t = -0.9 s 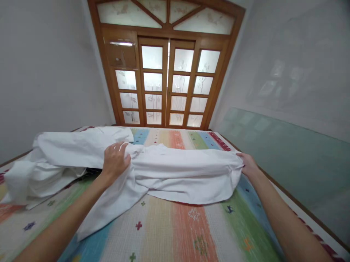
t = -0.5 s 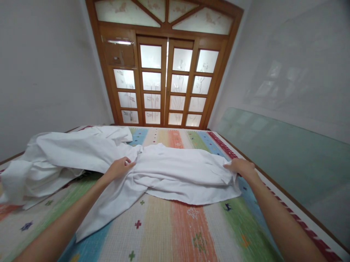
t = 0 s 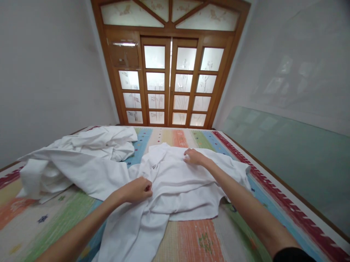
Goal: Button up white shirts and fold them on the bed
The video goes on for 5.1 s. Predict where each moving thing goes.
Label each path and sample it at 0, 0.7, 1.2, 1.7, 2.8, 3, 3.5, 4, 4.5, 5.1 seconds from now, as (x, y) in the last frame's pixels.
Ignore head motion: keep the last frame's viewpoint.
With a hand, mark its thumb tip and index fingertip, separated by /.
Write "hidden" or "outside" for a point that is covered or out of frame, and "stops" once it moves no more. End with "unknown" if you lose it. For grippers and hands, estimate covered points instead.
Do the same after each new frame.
white button-up shirt: (161, 189) (162, 187) (161, 183) (164, 182) (163, 187) (163, 187) (162, 187) (162, 184) (165, 180) (167, 180)
left hand: (150, 190)/(145, 195) (138, 167)/(137, 159) (128, 147)/(130, 146) (145, 138)/(143, 133) (127, 144)/(125, 146) (125, 142)/(123, 145) (127, 150)/(126, 149) (118, 149)/(117, 151) (126, 143)/(130, 140) (134, 139)/(132, 143)
right hand: (185, 160)/(184, 156) (186, 156)/(186, 155) (191, 156)/(191, 155) (191, 163)/(190, 162) (171, 154)/(173, 157) (172, 161)/(171, 158) (166, 168)/(161, 159) (171, 158)/(169, 149) (190, 155)/(190, 151) (206, 153)/(210, 153)

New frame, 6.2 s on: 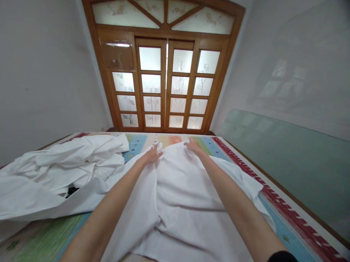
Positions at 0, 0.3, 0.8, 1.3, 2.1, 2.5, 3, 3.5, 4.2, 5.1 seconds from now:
white button-up shirt: (175, 200) (176, 199) (175, 194) (178, 196) (177, 193) (179, 204) (194, 214) (190, 215) stops
left hand: (162, 152)/(156, 144) (163, 162)/(158, 156) (164, 155)/(160, 151) (160, 159)/(160, 159) (101, 246)/(105, 217) (114, 215)/(116, 203) outside (137, 234)/(138, 218) (147, 213)/(144, 203) (141, 211)/(140, 205)
right hand: (185, 144)/(186, 139) (180, 159)/(182, 154) (181, 154)/(185, 150) (187, 168)/(189, 162) (186, 253)/(181, 247) outside (194, 244)/outside (182, 233)/(179, 215) (186, 240)/(181, 229) (193, 240)/(184, 233)

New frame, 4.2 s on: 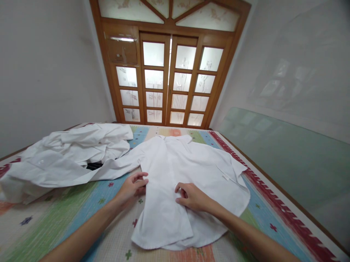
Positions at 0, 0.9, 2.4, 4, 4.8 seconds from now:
white button-up shirt: (183, 183) (181, 184) (178, 189) (178, 185) (176, 182)
left hand: (150, 180)/(147, 175) (145, 179)/(143, 176) (134, 208)/(141, 193) (125, 140)/(116, 139) (131, 156)/(134, 148)
right hand: (179, 202)/(175, 195) (184, 202)/(177, 198) (195, 219)/(199, 225) (156, 200)/(154, 193) (143, 247)/(132, 209)

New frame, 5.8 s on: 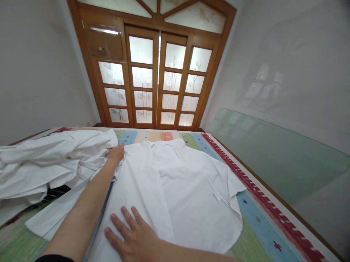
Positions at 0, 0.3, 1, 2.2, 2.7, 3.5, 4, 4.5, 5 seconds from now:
white button-up shirt: (164, 196) (163, 198) (164, 200) (165, 204) (164, 204) (162, 204) (166, 205) (164, 202) (162, 196)
left hand: (120, 150)/(122, 147) (121, 152)/(122, 149) (108, 160)/(114, 161) (106, 151)/(103, 150) (107, 142)/(106, 134) (145, 161)/(143, 156) (144, 161)/(143, 156) (136, 164)/(135, 159) (134, 162)/(129, 157)
right hand: outside/(106, 232) outside outside outside outside (162, 172)/(162, 168) (170, 172)/(168, 169) (154, 156)/(153, 152) (154, 149)/(154, 145)

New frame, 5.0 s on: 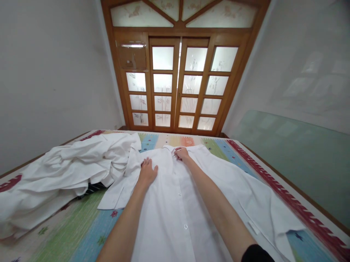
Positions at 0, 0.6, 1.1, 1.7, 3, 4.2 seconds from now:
white button-up shirt: (183, 205) (182, 203) (184, 208) (184, 211) (188, 215) (187, 214)
left hand: (155, 166)/(151, 160) (156, 165)/(151, 159) (159, 164)/(158, 158) (182, 197)/(176, 198) outside (186, 201)/(183, 183)
right hand: (175, 153)/(175, 150) (173, 147)/(175, 144) (176, 151)/(177, 144) (179, 155)/(175, 149) (175, 160)/(174, 154) (249, 180)/(254, 181)

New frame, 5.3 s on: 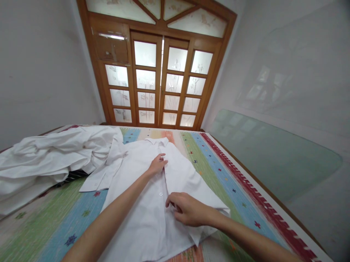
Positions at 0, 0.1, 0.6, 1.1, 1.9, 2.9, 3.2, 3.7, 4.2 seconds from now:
left hand: (165, 162)/(165, 156) (164, 163)/(165, 156) (158, 164)/(160, 158) (158, 166)/(160, 160) (159, 169)/(160, 165) (161, 170)/(160, 162) (161, 170)/(161, 163) (142, 154)/(140, 151) (141, 154)/(138, 150)
right hand: (178, 216)/(165, 210) (174, 220)/(163, 215) (197, 176)/(196, 175) (187, 184)/(181, 180) (184, 163)/(186, 161) (187, 161)/(185, 161) (197, 151)/(198, 147) (194, 153)/(192, 154) (205, 149)/(206, 150)

